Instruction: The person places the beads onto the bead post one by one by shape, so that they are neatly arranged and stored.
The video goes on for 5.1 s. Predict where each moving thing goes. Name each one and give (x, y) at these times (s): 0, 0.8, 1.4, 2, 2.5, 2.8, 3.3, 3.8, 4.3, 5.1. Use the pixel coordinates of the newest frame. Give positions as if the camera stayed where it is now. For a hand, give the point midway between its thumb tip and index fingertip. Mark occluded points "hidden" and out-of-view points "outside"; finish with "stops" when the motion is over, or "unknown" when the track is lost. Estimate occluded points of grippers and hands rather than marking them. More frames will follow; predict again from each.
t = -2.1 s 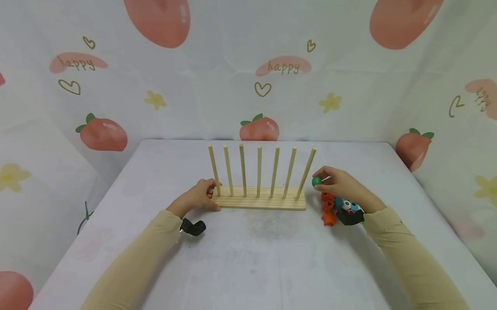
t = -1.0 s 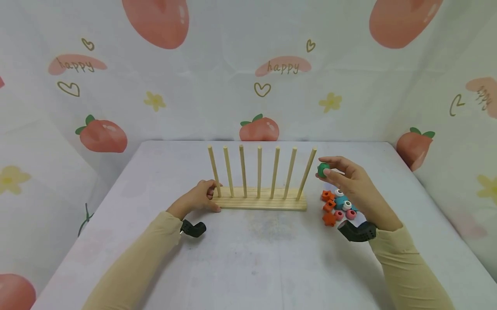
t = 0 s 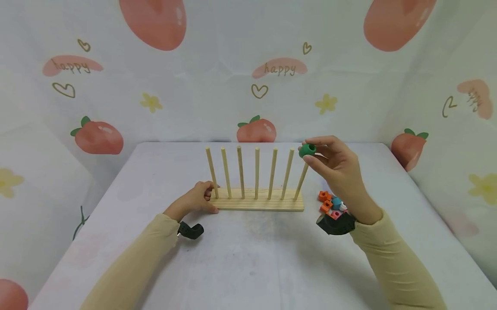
green round bead: (307, 151) (271, 138) (258, 145) (257, 144) (258, 145) (257, 145) (256, 197) stops
right hand: (304, 151) (269, 140) (256, 149) (255, 147) (254, 148) (254, 147) (253, 147) (264, 140) (320, 131) (330, 169)

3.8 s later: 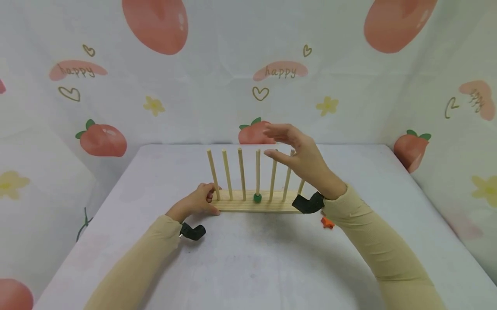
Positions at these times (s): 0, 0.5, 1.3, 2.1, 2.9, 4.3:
white cylindrical bead: hidden (337, 195) (337, 195) hidden (336, 193) (338, 173)
right hand: (265, 142) (319, 133) (331, 170) (330, 188) (331, 193) (332, 174)

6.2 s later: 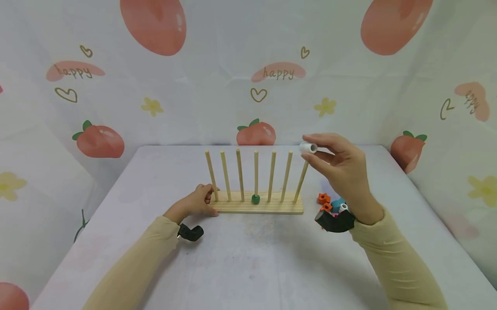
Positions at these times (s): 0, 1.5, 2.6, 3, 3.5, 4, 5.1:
white cylindrical bead: (308, 148) (272, 136) (256, 144) (255, 147) (256, 195) stops
right hand: (306, 149) (271, 137) (253, 146) (253, 148) (253, 148) (253, 148) (290, 168)

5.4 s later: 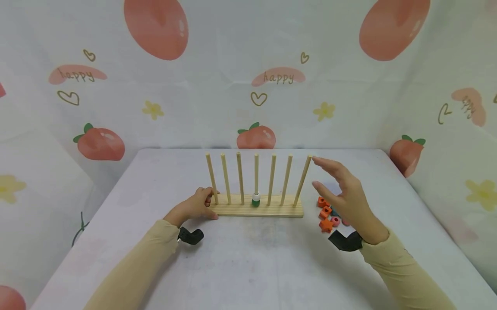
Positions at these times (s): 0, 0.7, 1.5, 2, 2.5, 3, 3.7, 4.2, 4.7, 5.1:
white cylindrical bead: hidden (343, 212) (343, 212) (343, 212) (344, 209) (343, 201) (336, 185) (327, 175) (316, 164) (309, 160)
right hand: (313, 175) (338, 193) (343, 214) (341, 215) (342, 214) (340, 205) (332, 186) (324, 177) (313, 165) (305, 163)

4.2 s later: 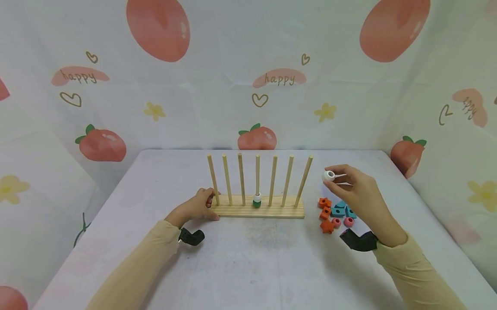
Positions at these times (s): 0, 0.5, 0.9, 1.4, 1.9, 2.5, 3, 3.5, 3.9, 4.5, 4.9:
white cylindrical bead: (328, 176) (317, 165) (310, 161) (300, 160) (280, 150) (262, 146) (259, 146) (257, 148) (258, 149) (257, 152) (257, 192)
right hand: (325, 178) (314, 166) (306, 164) (297, 164) (277, 152) (259, 148) (255, 149) stops

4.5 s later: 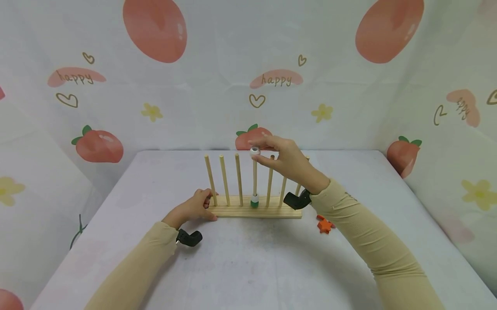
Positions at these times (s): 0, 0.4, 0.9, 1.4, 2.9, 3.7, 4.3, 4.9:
white cylindrical bead: (254, 152) (255, 192) stops
right hand: (250, 153) (251, 152) (267, 141) (303, 152) (322, 224) (324, 228) (323, 233) (320, 232)

